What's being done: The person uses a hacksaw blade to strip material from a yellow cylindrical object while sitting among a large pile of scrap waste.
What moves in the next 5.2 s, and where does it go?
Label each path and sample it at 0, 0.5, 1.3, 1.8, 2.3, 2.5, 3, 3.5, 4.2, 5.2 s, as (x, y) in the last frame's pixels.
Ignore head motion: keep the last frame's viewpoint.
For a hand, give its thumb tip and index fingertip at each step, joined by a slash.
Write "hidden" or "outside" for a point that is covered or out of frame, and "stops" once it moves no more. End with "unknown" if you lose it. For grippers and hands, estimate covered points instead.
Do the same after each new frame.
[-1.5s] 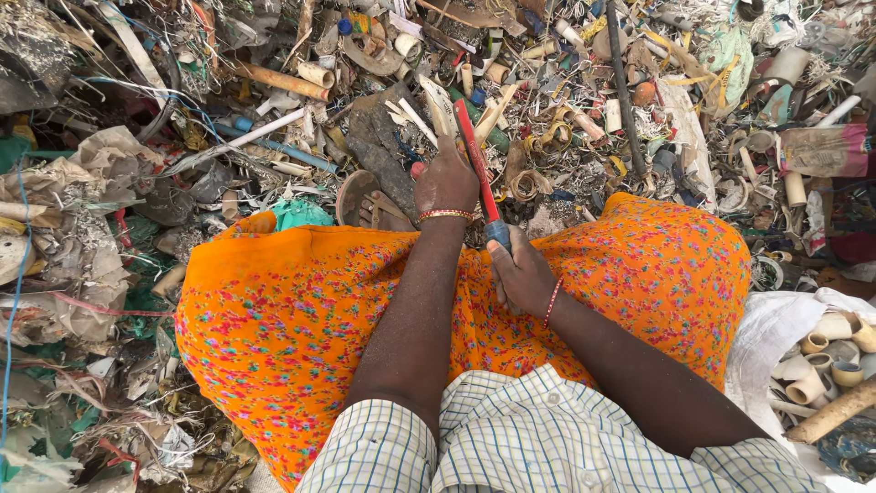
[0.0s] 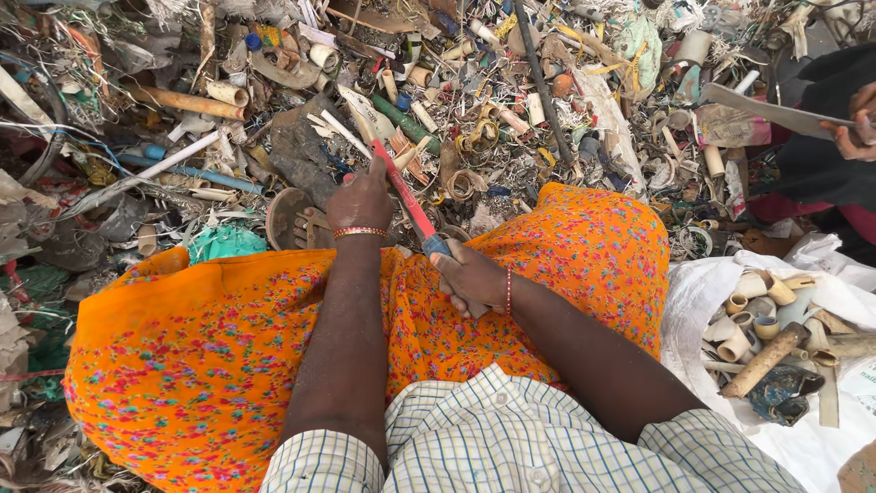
red hacksaw blade with blue-taped handle: (418, 216) (418, 204) (557, 146) (549, 130) (564, 127) (537, 127) (537, 129) (540, 136) (527, 143) (373, 187)
cream pipe piece with yellow wrapping: (407, 156) (387, 148) (474, 184) (475, 165) (487, 173) (481, 184) (483, 179) (495, 172) (503, 167) (517, 128)
left hand: (374, 189)/(376, 174) (370, 161)/(363, 163) (406, 170)/(415, 178) (472, 198)/(459, 176) (480, 199)/(470, 170) (479, 208)/(470, 185) (478, 207)/(466, 187) (467, 199)/(470, 178) (476, 199)/(462, 169) (387, 168)/(400, 178)
right hand: (433, 260)/(432, 258) (445, 241)/(438, 240) (500, 175)/(504, 164) (484, 175)/(492, 159) (506, 161)/(524, 150) (484, 167)/(504, 156) (487, 168)/(497, 163) (492, 162)/(500, 159) (490, 154)/(496, 156) (478, 173)/(476, 173)

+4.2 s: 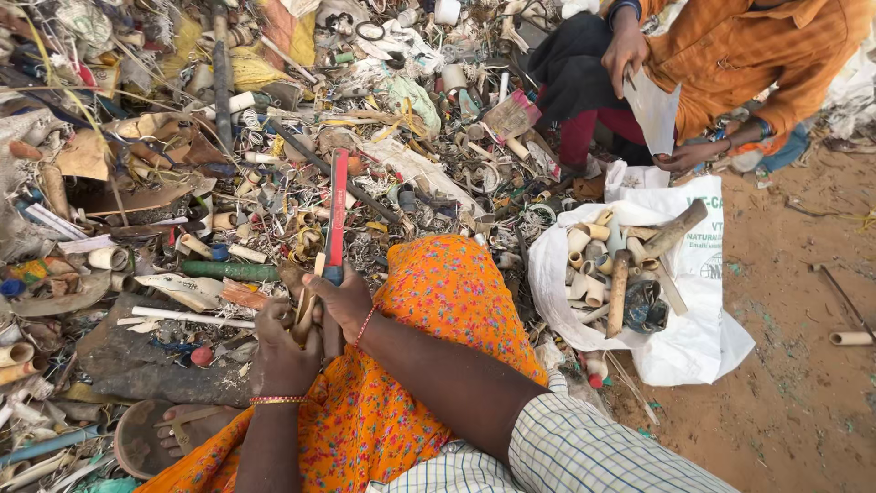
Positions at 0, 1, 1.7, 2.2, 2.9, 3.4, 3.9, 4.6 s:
red hacksaw blade with blue-taped handle: (335, 246) (229, 359) (226, 379) (222, 386) (231, 392) (238, 396) (220, 369) (208, 348)
cream pipe piece with yellow wrapping: (309, 294) (305, 250) (686, 269) (690, 269) (656, 251) (642, 252) (557, 238) hidden
left hand: (313, 325)/(287, 306) (231, 335)/(253, 332) (240, 355)/(247, 359) (235, 362)/(245, 359) (244, 366)/(251, 369) (252, 373)/(257, 369) (238, 345)/(236, 336) (259, 340)/(219, 325)
right hand: (306, 276)/(318, 270) (306, 298)/(310, 294) (703, 294)/(717, 284) (709, 274)/(709, 275) (660, 250)/(666, 254) (647, 255)/(651, 245) (506, 174)/(513, 170) (276, 370)/(270, 347)

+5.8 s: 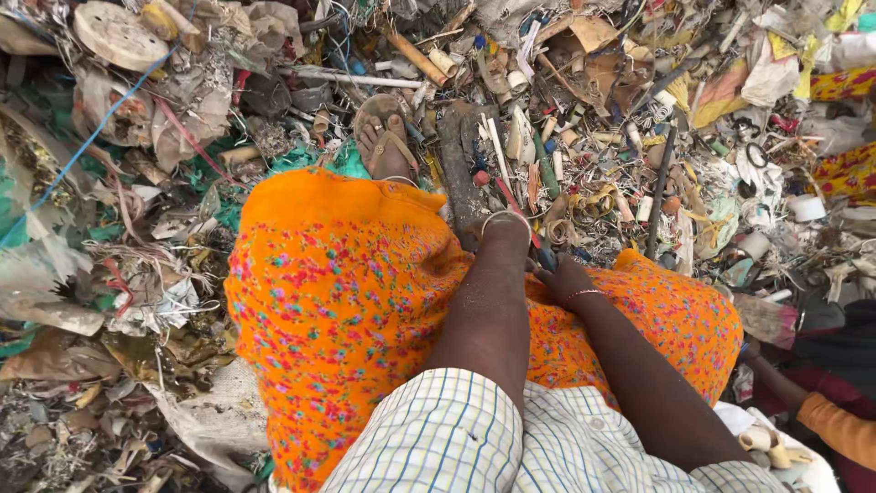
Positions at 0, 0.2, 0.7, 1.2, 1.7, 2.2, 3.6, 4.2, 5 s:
red hacksaw blade with blue-taped handle: (527, 229) (531, 201) (534, 224) (588, 185) (632, 167) (614, 172) (648, 178) (657, 181) (708, 192)
dark grey flat slab: (465, 164) (477, 161) (463, 167) (600, 75) (567, 92) (565, 97) (548, 145) (580, 188) (618, 179)
left hand: (503, 236)/(476, 216) (496, 227)/(469, 211) (469, 201)/(446, 195) (539, 112)/(529, 92) (524, 129)/(509, 108) (524, 128)/(511, 109) (520, 135)/(523, 139) (546, 149)/(529, 164) (570, 187)/(542, 174)
right hand: (535, 267)/(553, 259) (534, 254)/(551, 246) (534, 263)/(550, 254) (578, 215)/(576, 218) (606, 199)/(595, 200) (593, 200)/(583, 200) (631, 190)/(618, 198) (620, 200)/(623, 193) (655, 200)/(664, 201)

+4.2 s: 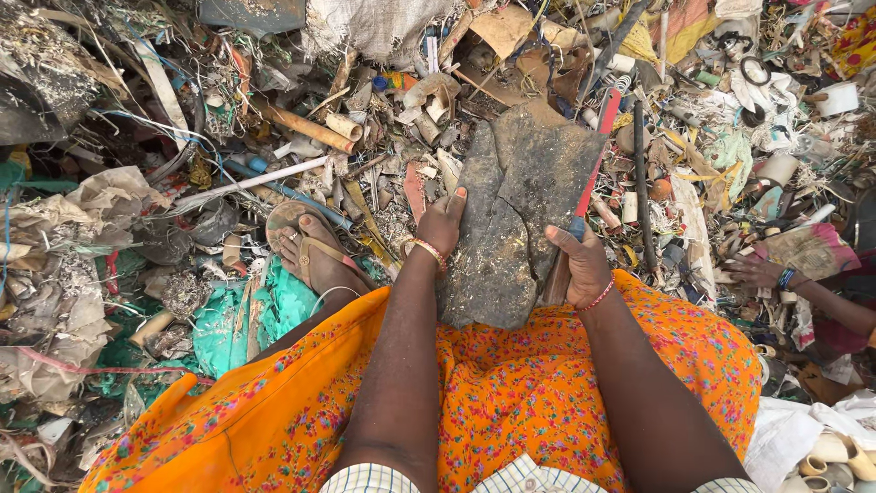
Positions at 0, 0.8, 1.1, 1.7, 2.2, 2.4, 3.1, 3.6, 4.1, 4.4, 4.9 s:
red hacksaw blade with blue-taped handle: (586, 194) (646, 187) (669, 220) (640, 209) (537, 231) (485, 244) (464, 260) (490, 224) (532, 175) (488, 199) (499, 196)
dark grey flat slab: (517, 212) (553, 193) (554, 173) hidden hidden hidden hidden hidden hidden hidden hidden
salmon-pink plastic shard: (413, 189) (413, 189) (413, 189) (413, 189) (413, 189) (413, 189) (413, 189) (412, 186) (433, 105) (449, 121) (431, 155)
left hand: (463, 190)/(458, 203) (496, 230)/(470, 215) (504, 230)/(500, 188) outside (385, 164)/(356, 164) (425, 251)/(410, 253) (435, 234)/(424, 230) (430, 207)/(426, 212) (415, 163)/(402, 147) (424, 168)/(419, 170) (408, 161)/(405, 175)
right hand: (552, 229)/(556, 214) (593, 211)/(605, 206) (624, 213)/(622, 224) (604, 203)/(600, 211) (522, 250)/(527, 247) (503, 295)/(503, 254) (496, 297)/(492, 261) (512, 265)/(516, 237) (525, 222)/(522, 210) (506, 232)/(502, 215) (513, 251)/(515, 211)

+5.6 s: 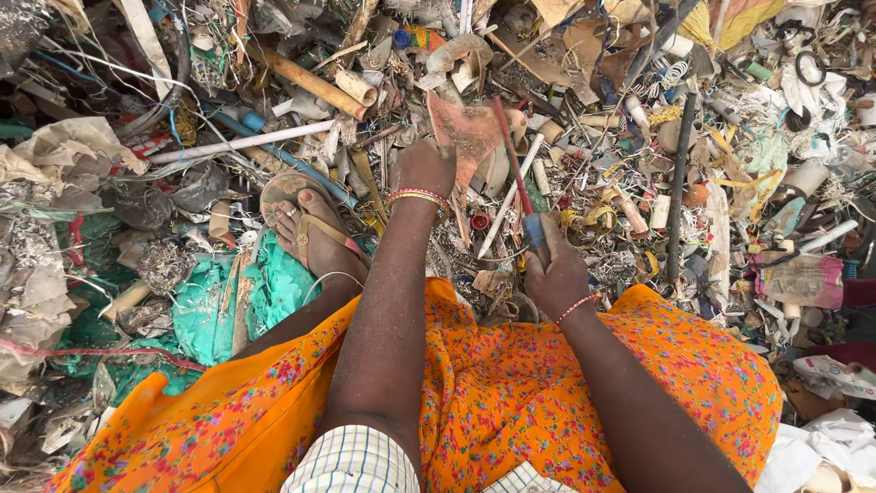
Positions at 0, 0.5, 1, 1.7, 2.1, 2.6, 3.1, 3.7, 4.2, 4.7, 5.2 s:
red hacksaw blade with blue-taped handle: (523, 194) (519, 190) (507, 200) (472, 210) (475, 207) (489, 202) (490, 195) (601, 180) (614, 192) (601, 200) (569, 167)
salmon-pink plastic shard: (465, 134) (462, 129) (451, 92) (378, 83) (353, 80) (372, 77) (443, 90) (553, 181) (558, 195) (561, 221) (561, 163)
off-white plastic fragment: (494, 168) (494, 168) (494, 168) (494, 168) (494, 168) (494, 168) (494, 168) (494, 168) (494, 168) (476, 151) (487, 175)
left hand: (451, 144)/(435, 161) (436, 141)/(430, 154) (417, 140)/(406, 128) (397, 132)/(397, 119) (378, 129)/(378, 117) (385, 131)/(382, 115) (432, 134)/(433, 118) (517, 181)/(520, 180) (521, 179)/(512, 181) (484, 176)/(461, 155) (494, 205)/(475, 179)
right hand: (524, 259)/(536, 216) (518, 259)/(533, 214) (522, 263)/(532, 220) (498, 271)/(507, 229) (495, 274)/(504, 230) (506, 257)/(518, 221) (506, 260)/(512, 228) (545, 227)/(560, 224) (550, 238)/(575, 220) (546, 243)/(558, 230) (543, 251)/(576, 210)

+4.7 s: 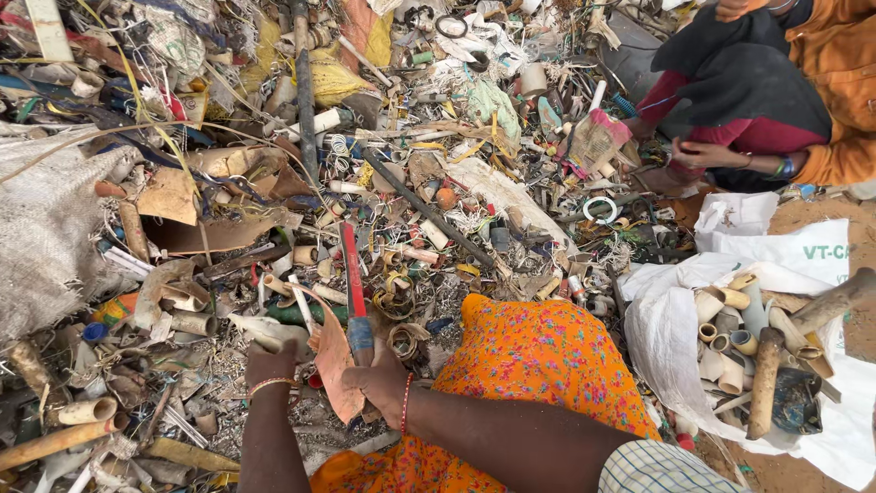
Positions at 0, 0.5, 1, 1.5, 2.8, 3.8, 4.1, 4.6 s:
red hacksaw blade with blue-taped handle: (357, 301) (293, 327) (320, 305) (416, 297) outside (716, 305) (780, 317) (694, 349)
salmon-pink plastic shard: (334, 359) (288, 369) (364, 481) outside outside outside outside outside
off-white plastic fragment: (271, 333) (266, 372) (257, 379) (224, 373) (317, 263) (269, 272) (287, 271) (483, 325)
left hand: (295, 341)/(267, 343) (294, 384)/(268, 376) (292, 397)/(262, 373) (187, 382)/(235, 356) (289, 264)/(310, 269) (241, 272)/(269, 278) (263, 270)/(283, 269) (467, 329)/(470, 310)
right hand: (345, 379)/(356, 347) (341, 394)/(341, 335) (344, 399)/(348, 350) (400, 383)/(402, 355) (794, 473)/(809, 435) (711, 378)/(733, 358) (719, 362)/(741, 364) (641, 404)/(642, 385)

